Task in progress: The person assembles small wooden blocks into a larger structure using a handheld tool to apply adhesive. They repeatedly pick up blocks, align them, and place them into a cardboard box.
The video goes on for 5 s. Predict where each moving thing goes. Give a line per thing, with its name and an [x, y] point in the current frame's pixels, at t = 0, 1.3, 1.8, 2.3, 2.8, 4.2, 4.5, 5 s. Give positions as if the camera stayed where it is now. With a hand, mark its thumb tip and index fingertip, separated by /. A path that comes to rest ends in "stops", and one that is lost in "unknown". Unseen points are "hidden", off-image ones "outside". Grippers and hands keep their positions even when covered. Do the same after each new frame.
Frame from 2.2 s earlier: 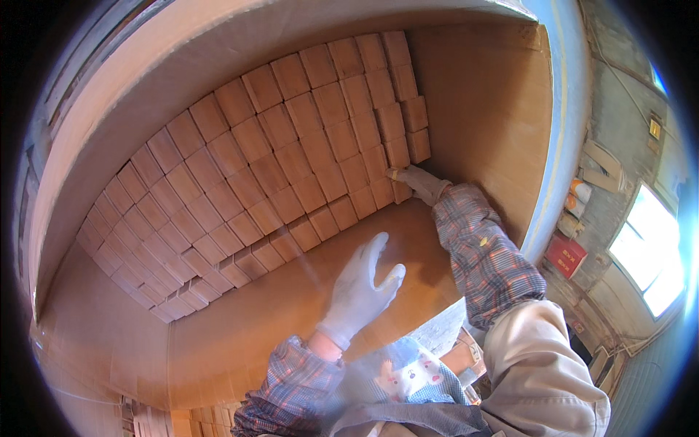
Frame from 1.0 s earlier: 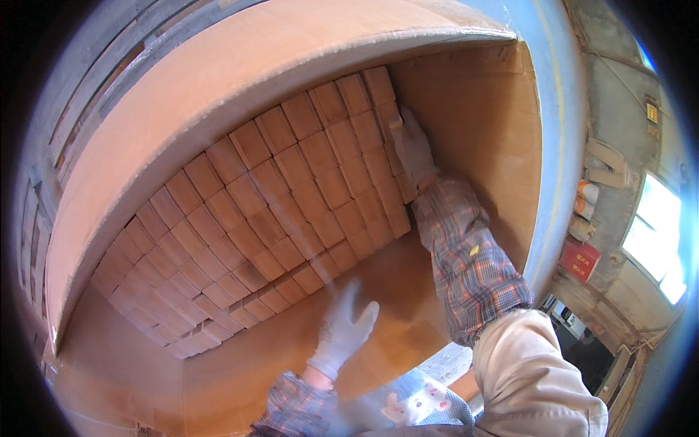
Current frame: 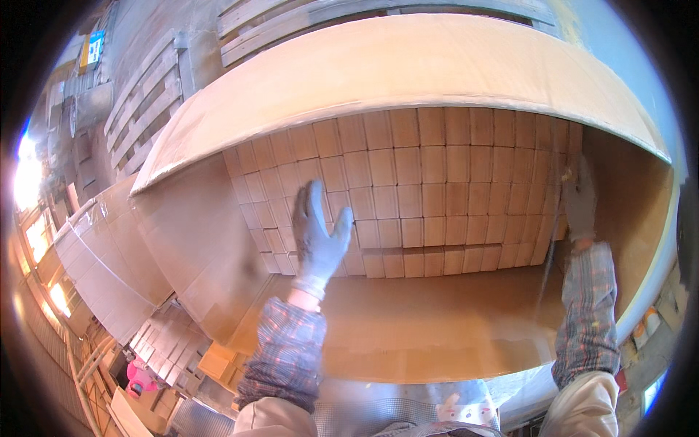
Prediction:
left hand: [349, 212]/[319, 180] [379, 136]/[320, 132] [378, 139]/[406, 118] [420, 140]/[434, 124] [456, 139]/[477, 126] [535, 162]/[544, 133] [486, 197]/[482, 160] [305, 328]/[296, 296]
right hand: [566, 171]/[574, 156] [483, 273]/[491, 247] [476, 277]/[486, 249] [476, 276]/[486, 246] [476, 282]/[485, 248] [483, 257]/[474, 228] [467, 250]/[457, 235] [431, 402]/[445, 379]

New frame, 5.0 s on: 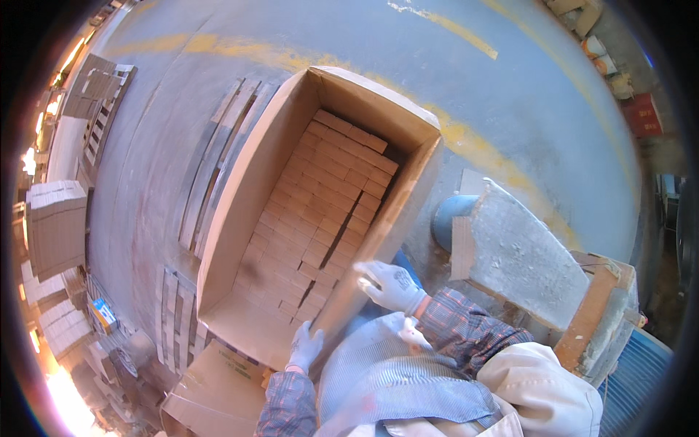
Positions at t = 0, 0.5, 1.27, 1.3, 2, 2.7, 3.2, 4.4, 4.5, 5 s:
brown sandpaper piece: [462, 248] [462, 248] [456, 264] [453, 264] [496, 238] stops
left hand: [321, 332]/[308, 322] [355, 381]/[341, 375] [398, 396]/[388, 392] [399, 397]/[389, 394] [379, 386]/[367, 381] [355, 374]/[363, 374] [371, 363]/[367, 359] [404, 388]/[406, 386] [403, 380]/[405, 377] [423, 188]/[407, 187]
right hand: [362, 282]/[358, 266] [439, 319]/[439, 308] [451, 254]/[472, 231] [451, 251]/[472, 229] [494, 254]/[505, 238] [463, 285]/[465, 285] [459, 227]/[464, 229] [471, 273]/[470, 267] [480, 268]/[477, 259] [564, 252]/[561, 257]

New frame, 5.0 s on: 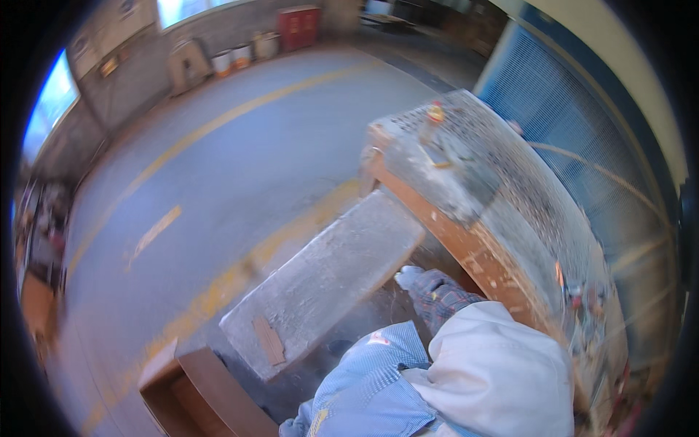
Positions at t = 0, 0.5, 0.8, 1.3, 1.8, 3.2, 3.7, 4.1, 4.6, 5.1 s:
left hand: [302, 416]/[300, 420] [301, 363]/[297, 364] [326, 347]/[322, 348] [378, 319]/[375, 321] [356, 293]/[352, 297] [443, 257]/[436, 255] [447, 249]/[441, 246] [476, 226]/[472, 226] [491, 222]/[487, 228] [491, 211]/[485, 221]
right hand: [394, 283]/[399, 282] [426, 360]/[434, 356] [477, 296]/[485, 289] [497, 253]/[496, 243] [497, 266]/[498, 257] [507, 280]/[509, 273] [507, 280]/[508, 275] [501, 270]/[499, 271] [503, 227]/[497, 219] [512, 221]/[502, 210]

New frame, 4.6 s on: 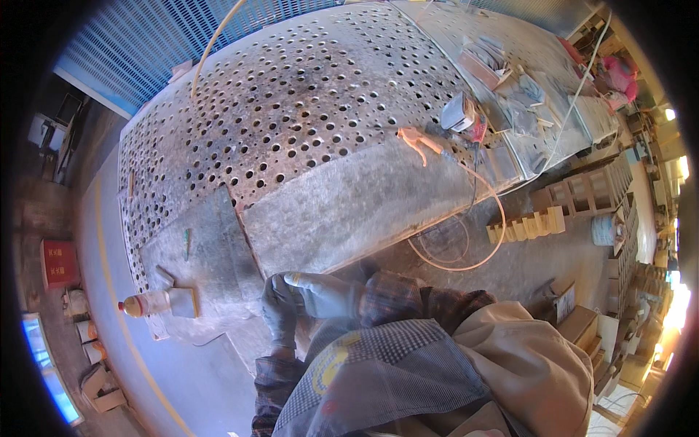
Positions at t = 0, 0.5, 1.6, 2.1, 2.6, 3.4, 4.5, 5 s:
left hand: [278, 279]/[286, 280] [262, 281]/[275, 287] [281, 252]/[303, 257] [402, 224]/[422, 235] [365, 276]/[373, 267] [360, 233]/[363, 225] [240, 184]/[232, 176] [347, 185]/[341, 171]
right hand: [290, 277]/[276, 286] [285, 280]/[263, 291] [328, 252]/[315, 237] [407, 228]/[406, 230] [471, 280]/[461, 278] [383, 235]/[357, 248] [415, 301]/[411, 287] [494, 320]/[491, 312]

